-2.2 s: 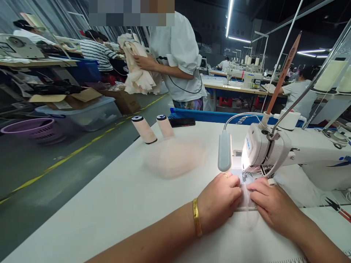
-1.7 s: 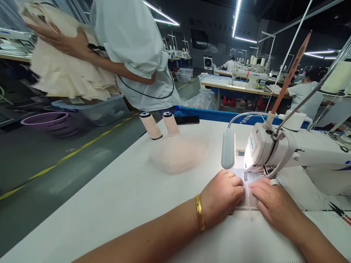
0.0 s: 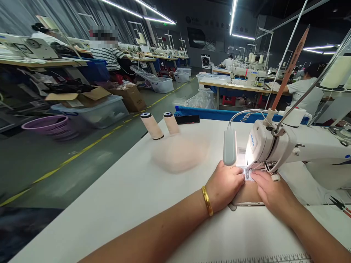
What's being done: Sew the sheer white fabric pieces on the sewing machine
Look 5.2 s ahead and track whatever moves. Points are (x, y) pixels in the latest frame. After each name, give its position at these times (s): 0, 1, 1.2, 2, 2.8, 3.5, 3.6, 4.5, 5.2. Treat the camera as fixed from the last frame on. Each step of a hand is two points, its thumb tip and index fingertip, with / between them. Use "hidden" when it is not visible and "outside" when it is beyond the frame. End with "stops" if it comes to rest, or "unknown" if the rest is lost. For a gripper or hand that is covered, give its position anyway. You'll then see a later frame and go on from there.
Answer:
sheer white fabric piece: (248, 175) (233, 197) (236, 199) (250, 203) (249, 205) stops
left hand: (244, 178)/(242, 186) (224, 177)/(223, 176) (227, 179)/(225, 185) (245, 187)/(255, 185) (243, 184)/(252, 187) (243, 183)/(251, 185) (242, 183)/(251, 186) (243, 183)/(251, 186) (242, 184)/(251, 190)
right hand: (264, 185)/(251, 177) (246, 229)/(234, 243) (251, 241)/(242, 256) (255, 191)/(257, 201) (252, 192)/(252, 195) (254, 191)/(253, 194) (255, 192)/(251, 191) (256, 192)/(252, 191) (257, 193)/(251, 197)

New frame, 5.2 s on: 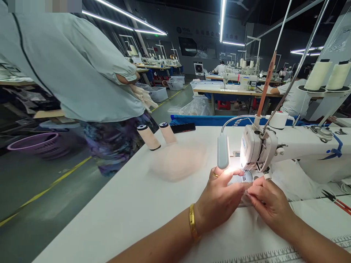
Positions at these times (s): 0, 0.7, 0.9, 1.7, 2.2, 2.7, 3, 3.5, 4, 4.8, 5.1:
sheer white fabric piece: (246, 207) (253, 212) (252, 211) (249, 199) (249, 192) (249, 183) (252, 183) (249, 190) (247, 186) (246, 183) (247, 181)
left hand: (237, 186)/(246, 191) (240, 197)/(240, 200) (245, 194)/(241, 205) (245, 195)/(245, 193) (245, 195)/(245, 191) (236, 194)/(246, 188) (244, 186)/(242, 189) (239, 195)/(244, 201) (239, 188)/(241, 195) (240, 184)/(241, 189) (240, 181)/(241, 185)
right hand: (253, 193)/(247, 197) (250, 189)/(255, 192) (247, 186)/(253, 189) (255, 187)/(247, 188) (258, 186)/(248, 183) (256, 186)/(252, 193) (258, 177)/(256, 186) (249, 212)/(254, 207) (249, 205)/(250, 203) (250, 196)/(245, 195) (251, 193)/(245, 189)

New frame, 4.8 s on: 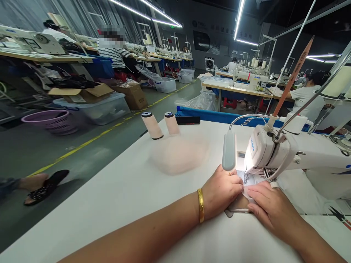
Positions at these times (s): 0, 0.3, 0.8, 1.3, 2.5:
sheer white fabric piece: (248, 187) (249, 186) (248, 184) (245, 201) (247, 190)
left hand: (241, 187)/(242, 193) (242, 184)/(242, 189) (245, 190)/(241, 179) (241, 207)/(240, 205) (241, 196)/(245, 200)
right hand: (251, 202)/(245, 200) (252, 198)/(246, 193) (255, 198)/(247, 192) (255, 200)/(245, 197) (257, 191)/(247, 185)

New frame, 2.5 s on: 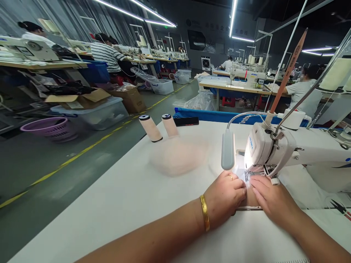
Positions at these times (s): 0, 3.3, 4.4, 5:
sheer white fabric piece: (248, 187) (179, 158) hidden hidden
left hand: (242, 194)/(247, 197) (150, 141)/(154, 142) (215, 199)/(230, 199) (242, 243)/(240, 243)
right hand: (259, 188)/(248, 182) (193, 134)/(197, 133) outside/(258, 249) (281, 255)/outside

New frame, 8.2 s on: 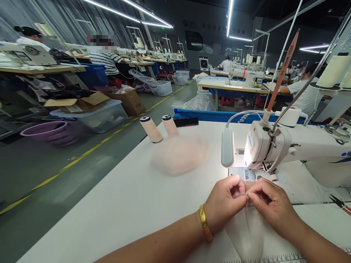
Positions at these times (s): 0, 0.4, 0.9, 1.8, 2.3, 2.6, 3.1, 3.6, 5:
sheer white fabric piece: (246, 224) (247, 224) (248, 224) (249, 212) (251, 205) (251, 202) (251, 190) (254, 179) (250, 191)
left hand: (250, 197)/(241, 196) (252, 198)/(245, 198) (251, 196)/(240, 205) (245, 190)/(247, 193) (247, 196)/(247, 191) (248, 198)/(249, 193) (237, 192)/(242, 197) (246, 185)/(246, 189) (243, 188)/(244, 193)
right hand: (251, 193)/(252, 202) (251, 194)/(252, 203) (252, 192)/(256, 199) (256, 186)/(247, 186) (259, 182)/(250, 180) (260, 183)/(251, 179) (259, 195)/(255, 201) (263, 178)/(258, 187) (250, 215)/(253, 200)

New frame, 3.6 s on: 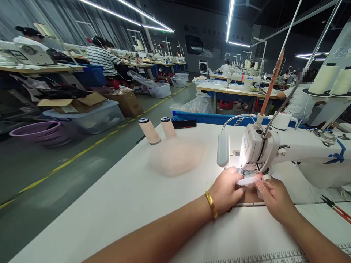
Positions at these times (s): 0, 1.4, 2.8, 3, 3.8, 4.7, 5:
sheer white fabric piece: (250, 180) (246, 192) (245, 188) (245, 187) (246, 182) (243, 198) (245, 198)
left hand: (241, 187)/(241, 191) (238, 189)/(239, 195) (237, 191)/(242, 196) (237, 194)/(240, 199) unknown
right hand: (257, 179)/(253, 188) (245, 216)/(248, 201) (248, 200)/(247, 200) (249, 198)/(247, 199) (250, 189)/(247, 187) (257, 197)/(250, 203) (260, 196)/(254, 203)

